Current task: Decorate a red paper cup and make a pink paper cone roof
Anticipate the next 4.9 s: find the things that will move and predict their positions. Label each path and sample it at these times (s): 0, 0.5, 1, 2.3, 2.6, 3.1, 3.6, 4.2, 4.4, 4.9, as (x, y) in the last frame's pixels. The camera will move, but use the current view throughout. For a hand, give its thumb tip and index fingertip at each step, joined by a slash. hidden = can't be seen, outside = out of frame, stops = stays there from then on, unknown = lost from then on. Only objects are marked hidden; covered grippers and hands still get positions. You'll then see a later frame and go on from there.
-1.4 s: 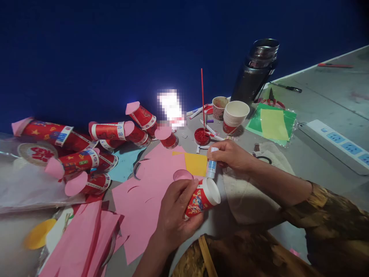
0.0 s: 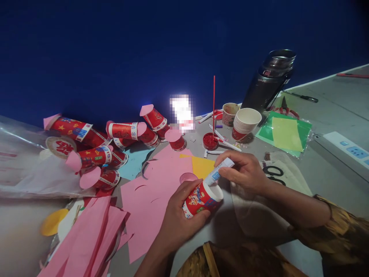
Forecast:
red patterned paper cup: (202, 199) (196, 193) (161, 174) (187, 186) (184, 188) (188, 189) (187, 190) (186, 194) (189, 195) (191, 194)
pink paper cone roof: (189, 178) (189, 178) (189, 178) (187, 168) (187, 175) (195, 170) (194, 178) (188, 182) stops
white and blue glue stick: (219, 171) (220, 167) (208, 158) (196, 163) (196, 163) (196, 163) hidden hidden hidden hidden
left hand: (205, 211)/(204, 183) (198, 198)/(194, 176) (157, 175)/(159, 170) (196, 199)/(178, 164) (192, 196)/(179, 165) (194, 197)/(187, 168) (196, 197)/(186, 165) (195, 196)/(180, 162) (175, 191)/(173, 168) (179, 178)/(177, 191)
right hand: (218, 168)/(216, 169) (217, 162)/(218, 166) (208, 164)/(206, 161) (199, 170)/(195, 171) (199, 180)/(194, 180) (209, 156)/(207, 156) (195, 178)/(185, 163) (190, 188)/(180, 170) (195, 174)/(188, 165) (194, 171)/(194, 169)

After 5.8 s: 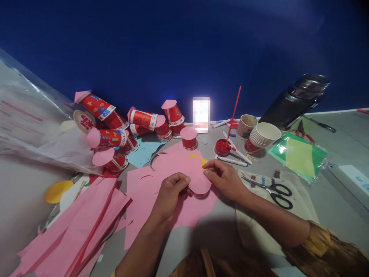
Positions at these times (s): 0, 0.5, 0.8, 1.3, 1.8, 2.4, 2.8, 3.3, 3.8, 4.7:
left hand: (193, 178)/(188, 186) (190, 176)/(187, 183) (195, 180)/(194, 167) (202, 184)/(202, 170) (194, 181)/(195, 170) (197, 187)/(197, 172) (197, 188)/(197, 173) (197, 186)/(198, 173) (203, 193)/(198, 167) (193, 183)/(187, 194)
right hand: (204, 172)/(203, 170) (205, 170)/(204, 169) (207, 169)/(206, 168) (206, 172)/(204, 170) (200, 187)/(199, 169) (201, 189)/(198, 171) (207, 178)/(205, 168) (202, 188)/(200, 172) (203, 189)/(200, 171) (201, 191)/(199, 173)

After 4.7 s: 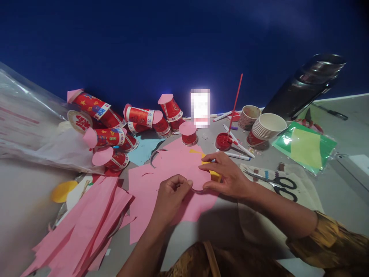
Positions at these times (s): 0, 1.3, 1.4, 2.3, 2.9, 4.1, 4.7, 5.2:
left hand: (193, 180)/(187, 191) (196, 180)/(188, 191) (195, 180)/(188, 191) (191, 180)/(184, 169) (198, 182)/(196, 163) (190, 172)/(185, 182) (187, 168)/(183, 178) (193, 163)/(186, 172)
right hand: (201, 188)/(199, 169) (203, 186)/(213, 184) (204, 185)/(214, 184) (203, 186)/(210, 186) (201, 185)/(210, 185) (203, 180)/(196, 166) stops

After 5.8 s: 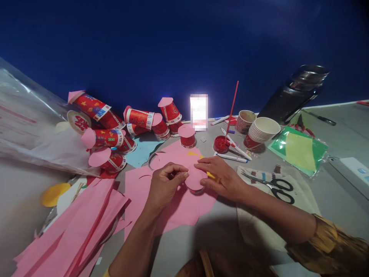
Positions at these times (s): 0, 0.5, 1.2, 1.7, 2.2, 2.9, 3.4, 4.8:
left hand: (189, 173)/(188, 173) (190, 173)/(186, 174) (191, 174)/(186, 174) (191, 175)/(186, 174) (188, 175)/(184, 168) (194, 182)/(194, 168) (193, 181)/(193, 169) (189, 173)/(191, 165)
right hand: (200, 182)/(195, 167) (201, 182)/(195, 166) (200, 181)/(194, 166) (200, 181)/(193, 166) (200, 180)/(194, 166) (199, 184)/(195, 165) (197, 184)/(195, 167) (208, 172)/(202, 159)

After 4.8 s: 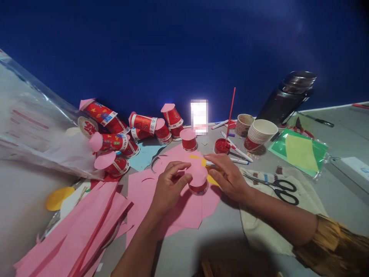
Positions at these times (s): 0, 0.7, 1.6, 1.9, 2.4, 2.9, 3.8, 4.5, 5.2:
red patterned paper cup: (198, 187) (198, 189) (199, 189) (197, 190) (198, 189) (198, 189) (198, 188) (198, 187) (177, 172)
pink paper cone roof: (197, 175) (197, 176) (198, 176) (197, 176) (198, 176) (198, 177) (197, 177) (196, 175) (158, 160)
left hand: (191, 174)/(192, 166) (189, 171)/(188, 166) (202, 185)/(198, 164) (203, 194)/(190, 156) (191, 173)/(194, 166) (189, 172)/(192, 167) (193, 179)/(190, 163) (197, 187)/(186, 153) (162, 170)/(166, 153)
right hand: (209, 172)/(202, 159) (206, 170)/(202, 162) (204, 178)/(204, 168) (206, 168)/(207, 165) (206, 174)/(201, 165) (207, 173)/(201, 167) (209, 173)/(202, 169) (214, 163)/(207, 160) (203, 187)/(202, 191)

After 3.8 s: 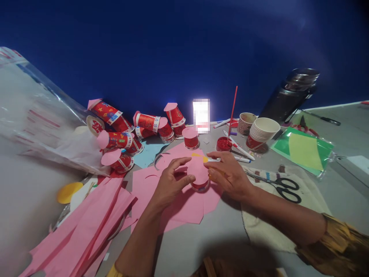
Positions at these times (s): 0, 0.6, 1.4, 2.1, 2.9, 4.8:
red patterned paper cup: (199, 185) (199, 183) (179, 168) (131, 150) (147, 147) (149, 141)
pink paper cone roof: (198, 173) (198, 172) (162, 157) (113, 146) (141, 139) (142, 133)
left hand: (195, 175)/(192, 160) (198, 183)/(188, 151) (165, 166)/(169, 151) (128, 147)/(87, 143) (148, 143)/(125, 134) unknown
right hand: (210, 169)/(203, 166) (215, 160)/(209, 158) (204, 184)/(203, 188) (203, 189)/(205, 194) (203, 189)/(207, 195) (219, 163)/(225, 161)

